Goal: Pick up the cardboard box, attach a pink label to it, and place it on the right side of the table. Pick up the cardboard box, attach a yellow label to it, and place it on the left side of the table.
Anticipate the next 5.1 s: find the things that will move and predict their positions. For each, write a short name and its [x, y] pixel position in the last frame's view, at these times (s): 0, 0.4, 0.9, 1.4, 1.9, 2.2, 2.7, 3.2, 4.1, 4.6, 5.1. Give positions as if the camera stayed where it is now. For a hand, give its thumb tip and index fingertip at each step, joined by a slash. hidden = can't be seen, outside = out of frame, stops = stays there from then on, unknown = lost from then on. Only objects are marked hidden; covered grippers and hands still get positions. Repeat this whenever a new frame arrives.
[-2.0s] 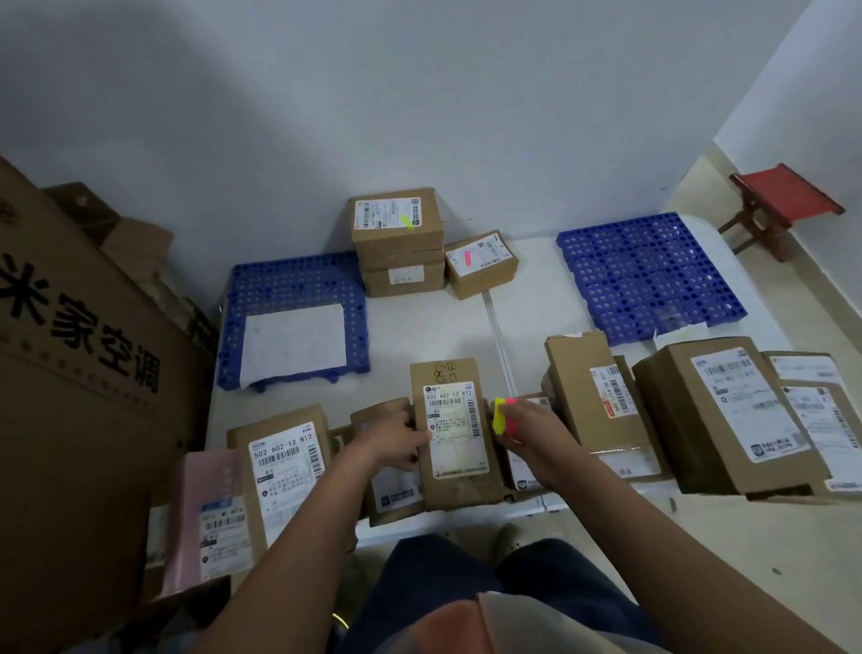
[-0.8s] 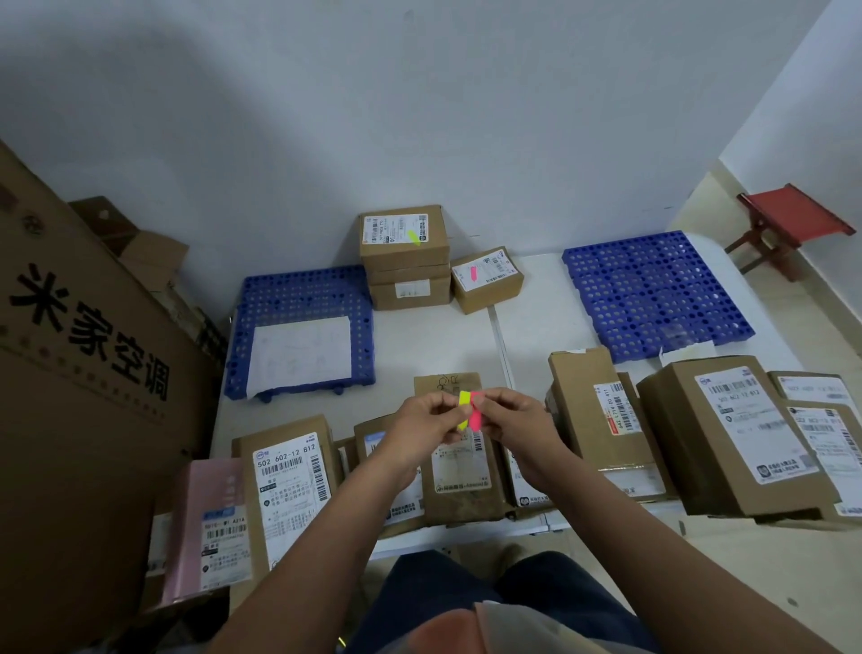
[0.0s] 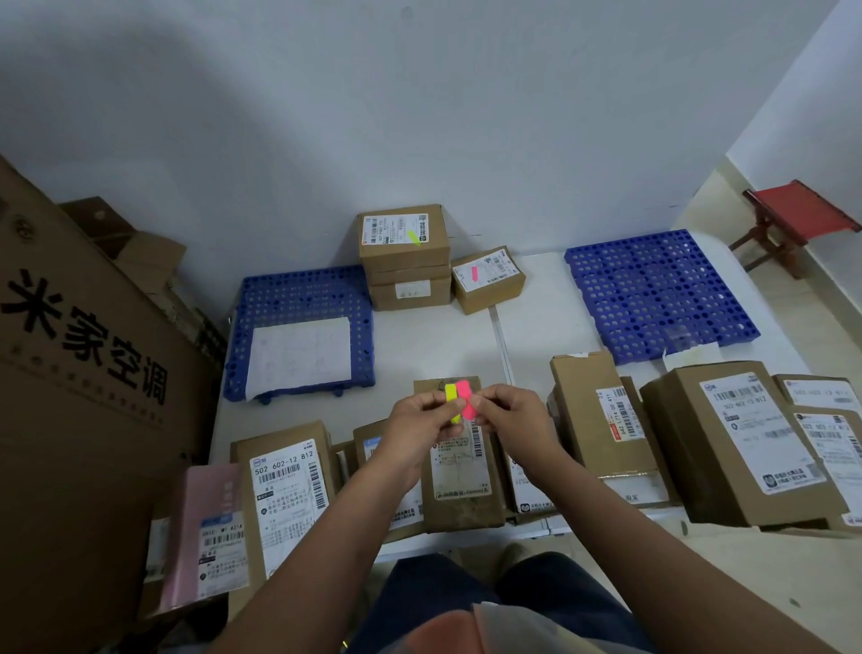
pad of pink and yellow sticky labels: [459, 401] [454, 393] [410, 406] [416, 424] [412, 427] [419, 422] [398, 341] [403, 301] [432, 300] [455, 331] [409, 321]
long cardboard box with handwriting: [458, 454] [458, 454] [458, 454] [458, 454] [458, 454] [450, 451] [473, 367] [524, 259] [505, 252] stops
flat cardboard box with wraparound shipping label: [601, 413] [601, 413] [601, 413] [601, 413] [601, 413] [601, 413] [601, 413] [601, 413] [601, 413] [592, 404] [500, 338]
pink sticky label: hidden [471, 385] [456, 467] [455, 474] [460, 474] [450, 473] [463, 386] [499, 259] [488, 253] stops
left hand: [464, 401]/[465, 398] [457, 393]/[459, 391] [413, 407]/[414, 406] [418, 424]/[418, 421] [416, 427]/[420, 423] [424, 422]/[427, 422] [405, 343]/[401, 342] [410, 298]/[406, 304] [438, 299]/[435, 303] [461, 331]/[460, 334] [410, 321]/[398, 308]
right hand: [477, 398]/[468, 404] [473, 392]/[467, 399] [460, 464]/[459, 460] [450, 470]/[467, 460] [476, 429]/[483, 422] [473, 418]/[495, 404] [505, 342]/[499, 360] [540, 255]/[542, 273] [526, 264]/[524, 266] [568, 350]/[569, 339] [538, 292]/[533, 281]

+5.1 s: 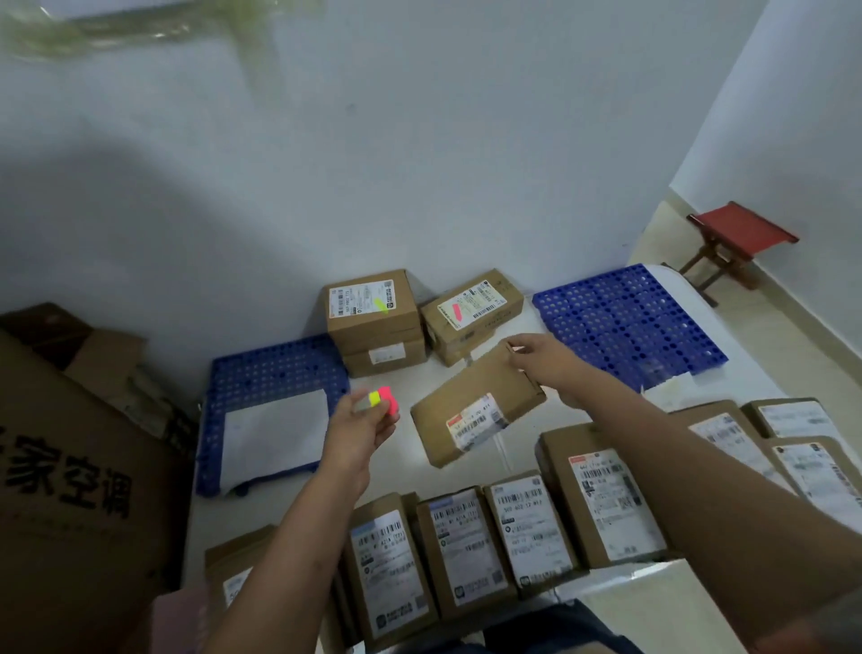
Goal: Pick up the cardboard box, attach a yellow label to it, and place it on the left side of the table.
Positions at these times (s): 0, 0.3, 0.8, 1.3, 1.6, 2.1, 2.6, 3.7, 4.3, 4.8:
pad of pink and yellow sticky labels: [382, 401] [319, 394] [345, 427] [330, 453] [340, 453] hidden hidden [398, 470] [420, 452] [425, 452]
flat cardboard box with wraparound shipping label: [477, 405] [453, 387] [435, 402] [424, 422] [423, 423] [429, 416] [421, 428] [417, 547] stops
left hand: [384, 401]/[371, 387] [313, 396]/[336, 385] [337, 390]/[357, 410] [349, 407]/[366, 438] [343, 411]/[365, 445] [375, 438]/[374, 413] [379, 447]/[382, 437] [401, 486]/[388, 459] [410, 452]/[408, 456] [406, 446]/[412, 451]
right hand: [508, 356]/[503, 343] [503, 376]/[487, 372] [484, 371]/[468, 375] [472, 387]/[456, 393] [473, 396]/[458, 405] [490, 416]/[470, 405] [475, 392]/[470, 391] [403, 452]/[396, 454] [413, 440]/[408, 441] [419, 441]/[412, 440]

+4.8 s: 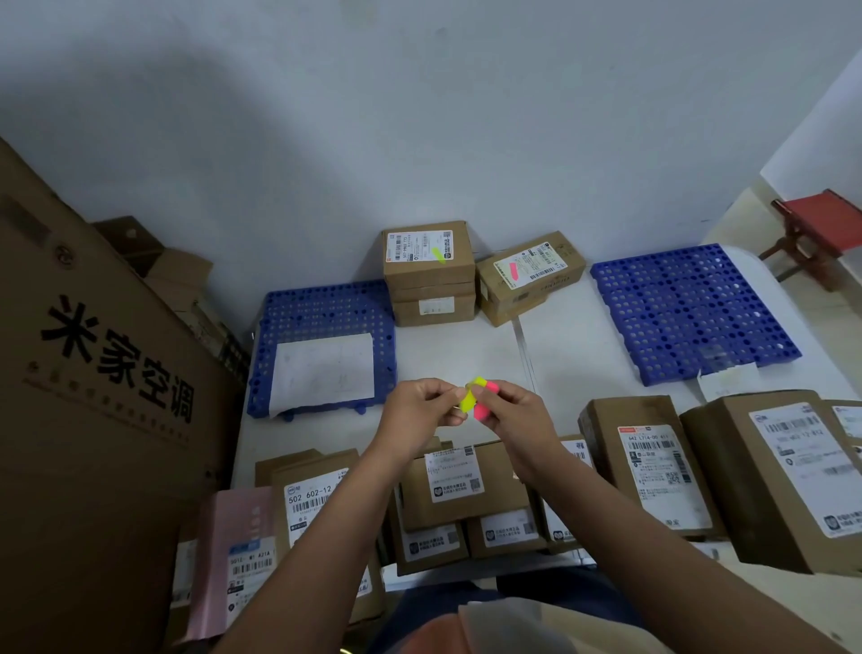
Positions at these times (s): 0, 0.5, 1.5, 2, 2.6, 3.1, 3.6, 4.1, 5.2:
pad of pink and yellow sticky labels: [480, 398] [490, 403] [472, 471] [482, 462] [503, 402] [533, 321] [529, 290] [492, 316] [396, 416]
flat cardboard box with wraparound shipping label: [462, 485] [462, 485] [462, 485] [464, 482] [463, 429] [395, 271] [433, 237] stops
thick cardboard box with large shipping label: [321, 529] [321, 529] [321, 529] [321, 529] [321, 529] [321, 529] [321, 529] [321, 529] [349, 484]
yellow sticky label: [466, 402] [456, 384] [452, 471] [446, 472] [448, 420] [383, 277] [439, 243] [449, 248] [449, 248]
left hand: [461, 389]/[466, 395] [446, 386]/[449, 399] [443, 470]/[431, 471] [431, 480]/[416, 441] [429, 410]/[417, 410] [401, 290]/[406, 295] [466, 261]/[466, 257] [433, 302]/[434, 302] [323, 406]/[320, 418]
right hand: [475, 386]/[467, 384] [487, 394]/[478, 394] [465, 465]/[459, 468] [474, 456]/[467, 462] [500, 398]/[492, 403] [531, 313]/[528, 311] [524, 291]/[526, 282] [488, 313]/[484, 308] [386, 413]/[378, 412]

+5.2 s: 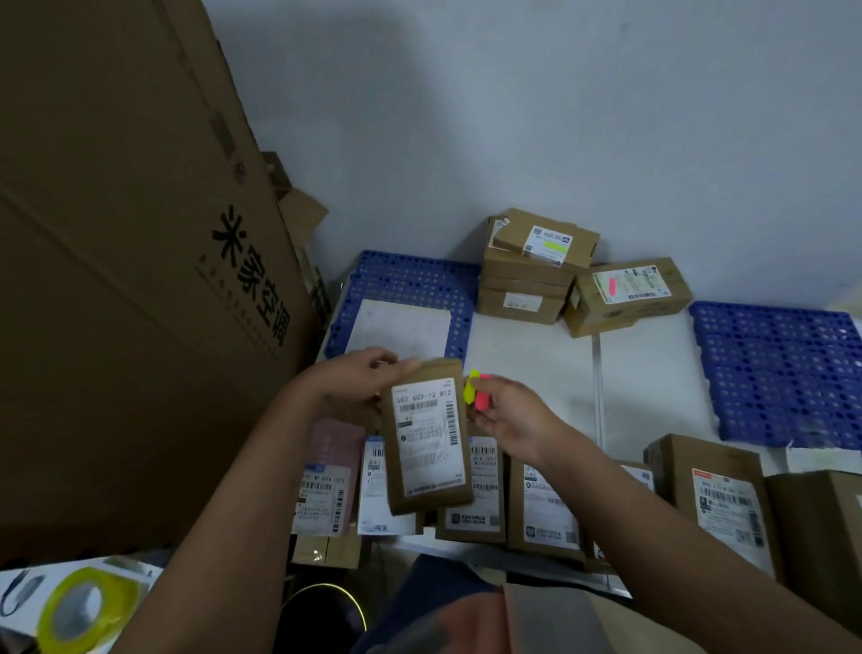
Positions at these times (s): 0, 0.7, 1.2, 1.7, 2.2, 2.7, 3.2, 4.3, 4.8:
pad of pink and yellow sticky labels: [477, 390] [585, 393] [608, 436] [606, 420] [592, 410] [591, 409] [589, 407] [604, 426] [582, 459]
thick cardboard box with large shipping label: [427, 436] [528, 412] [558, 461] [568, 476] stops
yellow sticky label: hidden hidden hidden hidden hidden hidden [575, 401] [548, 452] [543, 466]
left hand: [418, 359]/[406, 371] [529, 338]/[512, 352] [552, 390]/[535, 399] [559, 392]/[557, 394] [582, 412]/[575, 415] [576, 405]/[570, 411] [570, 398]/[571, 407] [540, 451]/[531, 461] [534, 463]/[524, 470]
right hand: [468, 384]/[461, 381] [573, 385]/[566, 381] [599, 439]/[592, 435] [605, 416]/[594, 407] [588, 405]/[579, 398] [587, 406]/[574, 403] [591, 403]/[577, 399] [597, 420]/[587, 417] [576, 453]/[563, 454]

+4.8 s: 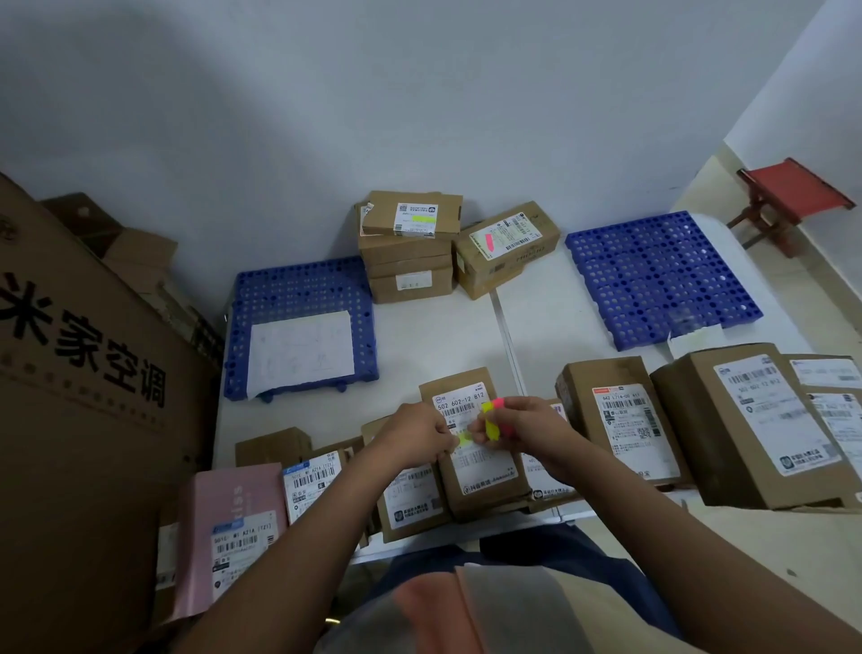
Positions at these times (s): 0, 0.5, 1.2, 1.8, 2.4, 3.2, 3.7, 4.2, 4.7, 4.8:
pad of pink and yellow sticky labels: [493, 418] [483, 422] [499, 346] [520, 243] [498, 250] [399, 412] [401, 422] [377, 439] [422, 371] [433, 360]
thick cardboard box with large shipping label: [474, 442] [474, 442] [462, 382] [389, 200] [408, 181] stops
small box with white and blue shipping label: [317, 492] [317, 492] hidden hidden hidden [327, 506] [336, 494] [328, 470] [364, 394] [381, 385]
yellow sticky label: [463, 437] [455, 440] [459, 387] [378, 202] [409, 171] stops
left hand: [453, 438]/[447, 447] [432, 427]/[411, 445] [457, 382]/[420, 336] [397, 201]/[399, 211] [420, 215]/[411, 220] [350, 462]/[319, 433] [347, 449]/[320, 422] [312, 431]/[315, 427] [352, 366]/[343, 339] [354, 357]/[351, 333]
right hand: [485, 415]/[475, 420] [476, 420]/[468, 425] [489, 341]/[479, 343] [514, 234]/[509, 232] [493, 246]/[488, 241] [389, 410]/[384, 412] [393, 420]/[386, 425] [361, 440]/[360, 434] [412, 369]/[404, 370] [421, 355]/[413, 355]

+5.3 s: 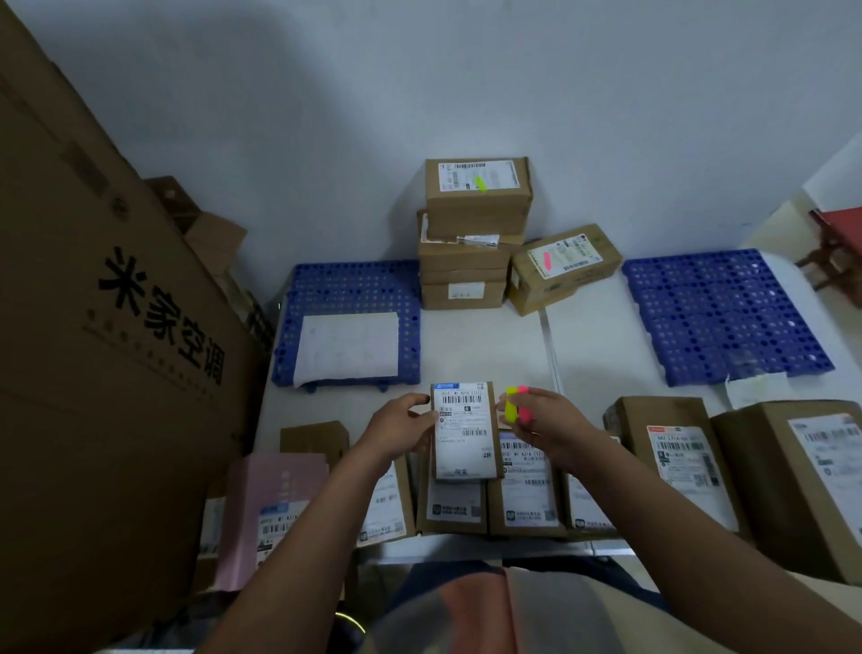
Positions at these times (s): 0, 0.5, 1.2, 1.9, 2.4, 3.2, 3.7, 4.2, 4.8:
pad of pink and yellow sticky labels: [516, 405] [502, 390] [490, 386] [492, 416] [477, 431] [511, 401] [630, 299] [633, 267] [586, 296]
small box with white and blue shipping label: [465, 430] [466, 432] [466, 432] [466, 432] [466, 432] [476, 406] [558, 285] [588, 233] [578, 218]
yellow sticky label: hidden hidden [482, 390] [460, 441] [461, 442] [470, 418] [560, 290] [603, 236] [591, 220]
left hand: [435, 410]/[430, 394] [462, 384]/[466, 388] [469, 383]/[477, 395] [448, 443]/[439, 454] [447, 441]/[434, 452] [470, 396]/[446, 351] [543, 295]/[540, 307] [587, 249]/[577, 264] [569, 294]/[567, 307]
right hand: [506, 400]/[499, 399] [495, 383]/[486, 379] [482, 381]/[473, 375] [486, 414]/[476, 416] [466, 432]/[461, 431] [496, 397]/[492, 393] [620, 294]/[613, 287] [626, 255]/[619, 256] [580, 290]/[574, 290]

